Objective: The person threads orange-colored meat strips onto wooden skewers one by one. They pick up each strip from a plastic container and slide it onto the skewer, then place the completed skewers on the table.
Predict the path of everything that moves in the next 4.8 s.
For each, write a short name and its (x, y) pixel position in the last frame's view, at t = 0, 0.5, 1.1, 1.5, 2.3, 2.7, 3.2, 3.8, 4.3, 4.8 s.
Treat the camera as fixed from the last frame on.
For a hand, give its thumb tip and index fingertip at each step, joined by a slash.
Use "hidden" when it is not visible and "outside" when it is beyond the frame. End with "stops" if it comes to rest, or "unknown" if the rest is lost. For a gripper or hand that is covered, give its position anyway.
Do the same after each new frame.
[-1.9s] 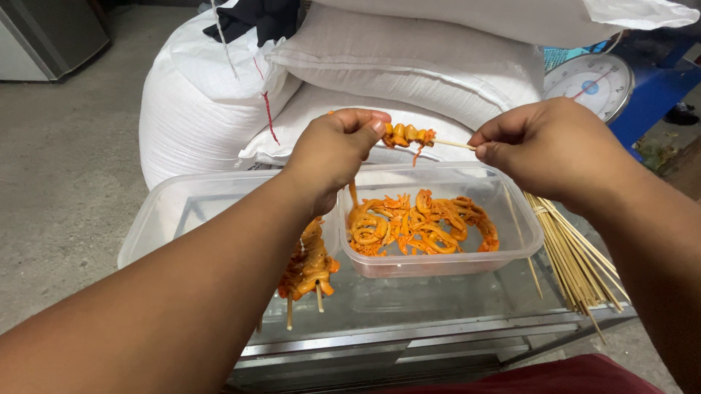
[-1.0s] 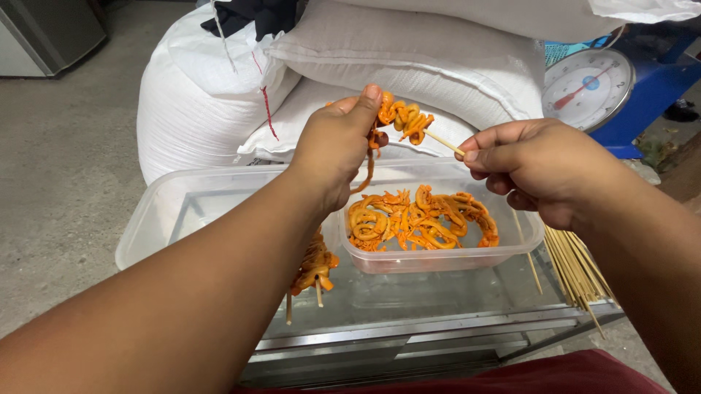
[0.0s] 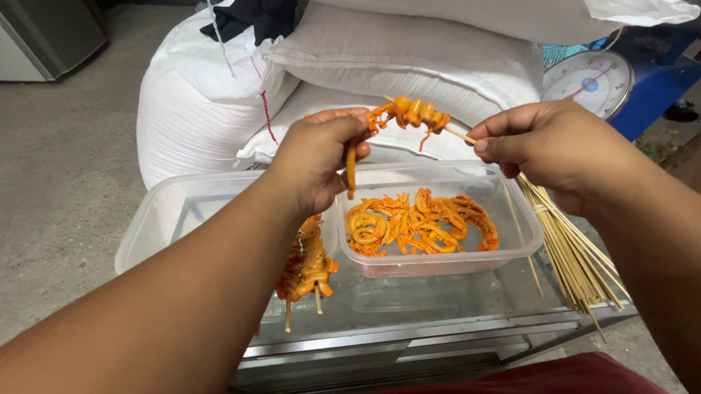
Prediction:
wooden skewer: (438, 123) (432, 139) (431, 146) (429, 146) (418, 145) (419, 151) (423, 144) (435, 148) (433, 153) (431, 158)
long orange meat strip: (405, 113) (404, 135) (403, 141) (401, 139) (398, 135) (404, 143) (401, 137) (412, 140) (415, 150) (415, 155)
left hand: (364, 123)/(368, 116) (370, 129)/(378, 123) (380, 117)/(381, 125) (379, 114)/(379, 122) (378, 104)/(385, 127) (383, 111)/(391, 135) (367, 150)/(377, 154) (359, 143)/(362, 142) (364, 157)/(372, 152) (364, 157)/(364, 146)
right hand: (476, 151)/(468, 143) (484, 154)/(482, 147) (479, 161)/(477, 161) (480, 165)/(474, 159) (459, 171)/(451, 165) (452, 170)/(445, 167) (464, 166)/(459, 163) (477, 166)/(472, 163) (477, 164)/(475, 165) (475, 168)/(477, 167)

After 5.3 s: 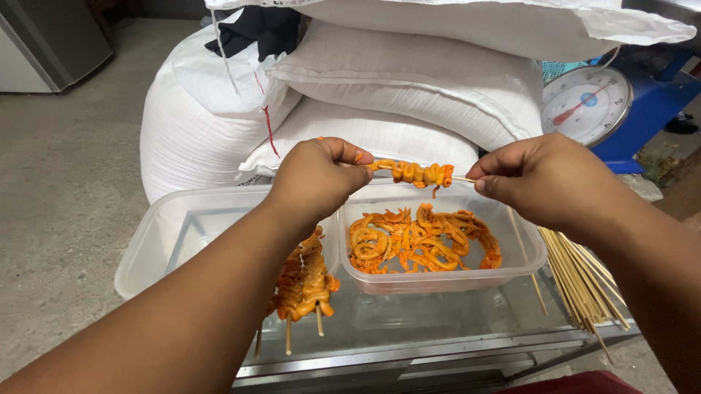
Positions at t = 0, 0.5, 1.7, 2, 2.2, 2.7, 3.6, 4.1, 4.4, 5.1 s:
wooden skewer: (429, 175) (425, 181) (423, 167) (419, 165) (412, 159) (412, 166) (426, 172) (424, 171) stops
long orange meat strip: (414, 173) (414, 178) (408, 160) (409, 159) (404, 153) (408, 163) (419, 173) (417, 170) stops
left hand: (367, 176)/(366, 169) (375, 182)/(374, 175) (377, 128)/(391, 143) (386, 127)/(395, 143) (373, 119)/(389, 133) (381, 127)/(395, 142) (365, 164)/(364, 162) (372, 155)/(374, 158) (373, 138)/(377, 153) (365, 126)/(384, 147)
right hand: (474, 186)/(475, 183) (468, 188)/(472, 182) (473, 186)/(467, 190) (464, 187)/(458, 188) (451, 183)/(450, 191) (443, 189)/(445, 191) (470, 184)/(473, 176) (469, 187)/(465, 185) stops

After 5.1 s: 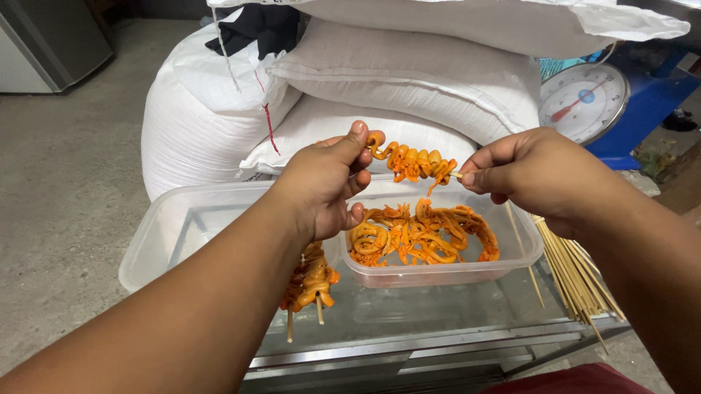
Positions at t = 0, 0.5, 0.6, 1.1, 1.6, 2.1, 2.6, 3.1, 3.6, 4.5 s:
wooden skewer: (418, 163) (411, 159) (410, 160) (397, 164) (362, 163) (367, 166) (351, 152) (353, 158) (340, 148) (343, 154)
long orange meat strip: (412, 162) (407, 157) (406, 158) (392, 160) (349, 151) (364, 163) (348, 148) (364, 163) (342, 145) (351, 156)
left hand: (365, 121)/(383, 143) (376, 116)/(388, 138) (377, 120)/(386, 142) (353, 121)/(378, 141) (299, 99)/(332, 131) (317, 123)/(349, 150) (296, 107)/(329, 136) (319, 122)/(351, 149) (296, 97)/(325, 120) (305, 114)/(338, 144)
right hand: (468, 186)/(465, 184) (456, 185)/(454, 186) (454, 187)/(452, 187) (437, 196)/(436, 190) (431, 205)/(435, 214) (412, 196)/(418, 203) (417, 177)/(426, 190) (406, 188)/(407, 198) (418, 176)/(410, 186) (401, 199)/(404, 201)

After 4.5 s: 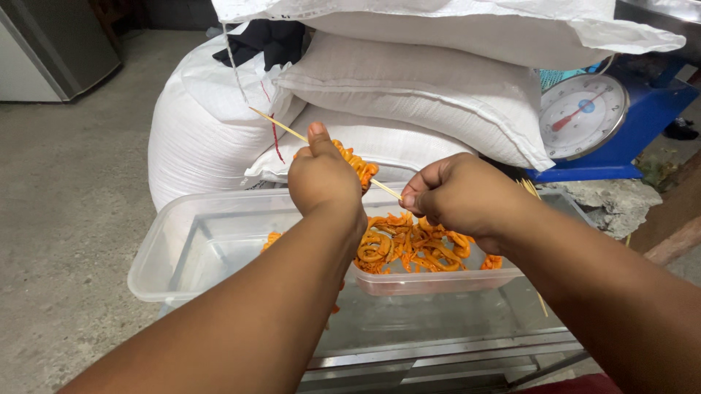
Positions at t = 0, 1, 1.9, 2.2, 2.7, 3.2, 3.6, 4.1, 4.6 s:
wooden skewer: (346, 162) (356, 149) (364, 136) (364, 141) (365, 141) (366, 138) (365, 138) (360, 136) (368, 142)
long orange meat strip: (355, 164) (358, 150) (371, 142) (380, 154) (379, 150) (378, 145) (379, 146) (384, 154) (390, 157)
left hand: (310, 123)/(342, 152) (367, 138)/(358, 137) (403, 154)/(382, 144) (352, 122)/(318, 123) (384, 146)/(321, 136) (400, 156)/(332, 137) (414, 169)/(353, 136) (377, 135)/(301, 127) (357, 131)/(287, 129)
right hand: (404, 206)/(406, 209) (419, 195)/(417, 201) (428, 187)/(425, 191) (426, 191)/(425, 197) (428, 189)/(426, 195) (429, 187)/(428, 192) (433, 185)/(430, 187) (431, 187)/(428, 189) (437, 190)/(436, 194)

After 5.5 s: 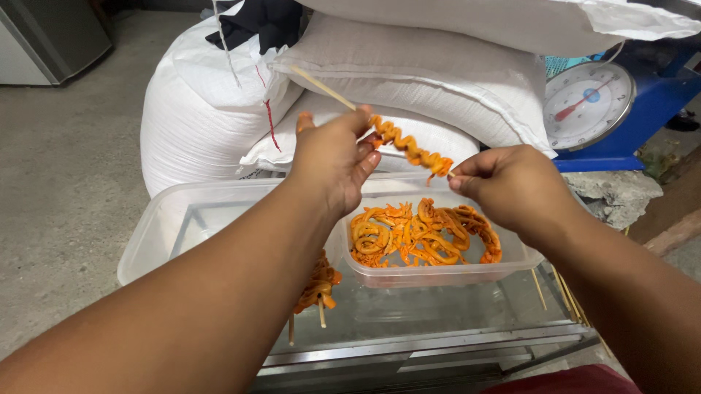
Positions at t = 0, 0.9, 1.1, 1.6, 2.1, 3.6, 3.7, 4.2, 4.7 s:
wooden skewer: (383, 130) (405, 120) (407, 118) (412, 119) (413, 118) (419, 124) (422, 124) (418, 135) (426, 132)
long orange meat strip: (407, 146) (426, 140) (428, 138) (433, 139) (435, 138) (441, 144) (443, 144) (441, 153) (456, 143)
short orange meat strip: hidden hidden hidden hidden hidden (405, 228) (400, 221) (369, 171) (335, 114)
left hand: (360, 118)/(311, 119) (372, 254)/(376, 254) (380, 239)/(383, 238) (388, 263)/(415, 256) (396, 241)/(388, 231) (392, 235)/(401, 225) (392, 225)/(391, 217) (397, 181)/(400, 182) (335, 121)/(335, 116)
right hand: (452, 184)/(456, 181) (467, 183)/(469, 185) (469, 181)/(470, 183) (472, 182)/(474, 185) (476, 182)/(478, 183) (483, 184)/(483, 186) (485, 185)/(485, 187) (490, 189)/(487, 191) (514, 161)/(517, 149)

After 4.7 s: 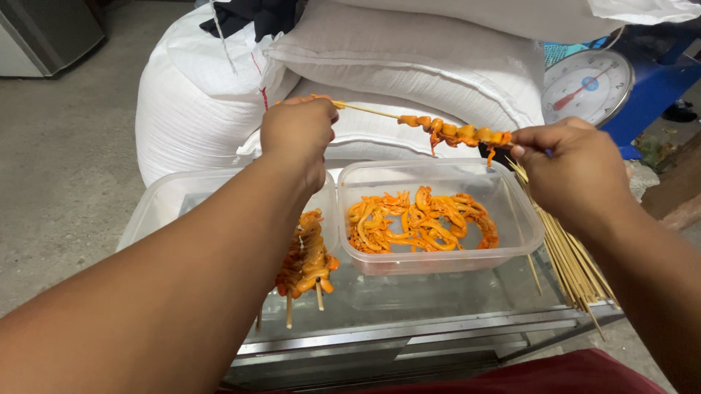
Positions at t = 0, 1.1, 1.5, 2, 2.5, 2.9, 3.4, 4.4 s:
wooden skewer: (425, 123) (425, 119) (426, 125) (427, 126) (415, 130) (411, 131) (401, 134) (404, 140)
long orange meat strip: (456, 134) (463, 125) (462, 130) (460, 135) (445, 142) (446, 145) (434, 149) (433, 156)
short orange meat strip: (333, 104) (319, 103) (324, 112) (322, 105) (324, 87) (345, 102) (379, 123) (384, 123)
left hand: (333, 112)/(333, 107) (323, 111)/(327, 106) (326, 121)/(330, 120) (318, 98)/(328, 96) (311, 81)/(324, 77) (335, 100)/(348, 96) (370, 115)/(380, 117) (372, 112)/(384, 128)
right hand: (514, 151)/(517, 139) (532, 127)/(529, 122) (527, 131)/(526, 123) (528, 149)/(526, 157) (505, 164)/(498, 169) (505, 167)/(500, 174) (491, 173)/(485, 174) (488, 181)/(487, 184)

